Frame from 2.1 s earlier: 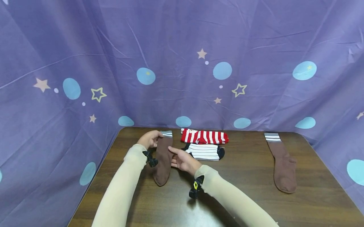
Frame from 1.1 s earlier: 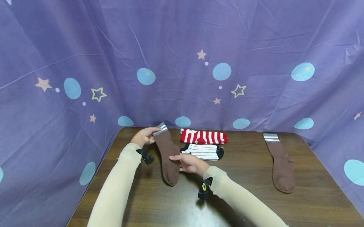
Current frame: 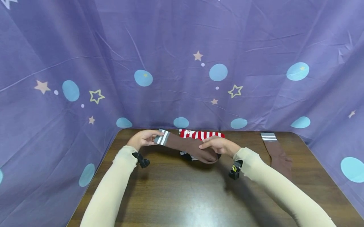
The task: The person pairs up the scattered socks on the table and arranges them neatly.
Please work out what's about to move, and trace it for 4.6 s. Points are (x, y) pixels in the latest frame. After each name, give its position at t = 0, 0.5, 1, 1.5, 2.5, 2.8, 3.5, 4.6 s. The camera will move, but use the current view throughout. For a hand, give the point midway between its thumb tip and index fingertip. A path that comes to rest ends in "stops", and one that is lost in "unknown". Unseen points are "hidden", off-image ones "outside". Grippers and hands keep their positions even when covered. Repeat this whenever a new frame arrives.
brown sock with striped cuff: (188, 146) (194, 145) (199, 145) (202, 145) (206, 151) (207, 153) (206, 162) (205, 166)
left hand: (158, 135) (164, 137) (168, 139) (169, 139) (171, 145) (172, 148) (170, 156) (171, 163)
right hand: (195, 145) (205, 145) (213, 143) (220, 143) (225, 146) (226, 150) (224, 156) (223, 162)

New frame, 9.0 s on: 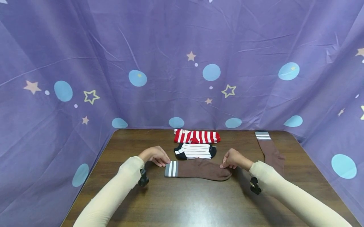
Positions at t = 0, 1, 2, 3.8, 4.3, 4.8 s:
left hand: (166, 163) (166, 164) (166, 164) (247, 153) (252, 157) (254, 157)
right hand: (218, 167) (218, 167) (218, 167) (277, 144) (279, 150) (269, 153)

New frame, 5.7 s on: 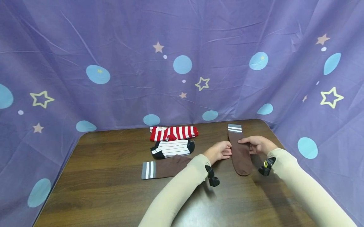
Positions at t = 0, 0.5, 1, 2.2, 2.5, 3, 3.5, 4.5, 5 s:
brown sock with striped cuff: (240, 149) (237, 155) (232, 153) (227, 144) (226, 144) (222, 140) (217, 136) (206, 135) (199, 135)
right hand: (234, 144) (232, 149) (232, 155) (234, 153) (232, 150) (230, 142) (229, 138) (223, 134) (218, 135)

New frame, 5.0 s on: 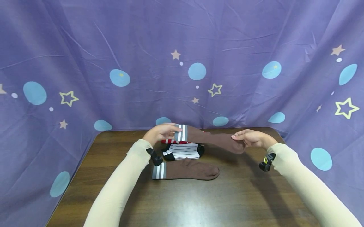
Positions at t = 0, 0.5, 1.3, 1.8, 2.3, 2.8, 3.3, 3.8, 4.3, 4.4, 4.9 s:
brown sock with striped cuff: (210, 139) (205, 139) (194, 141) (192, 143) (190, 149) (188, 156) (188, 160) (187, 162) (188, 164) stops
left hand: (176, 128) (172, 129) (161, 132) (157, 137) (154, 144) (151, 150) (150, 154) (149, 157) (150, 158) (150, 158) (152, 161)
right hand: (229, 139) (228, 140) (220, 137) (218, 138) (216, 142) (214, 149) (214, 153) (212, 156) (213, 158) (213, 159) (213, 161)

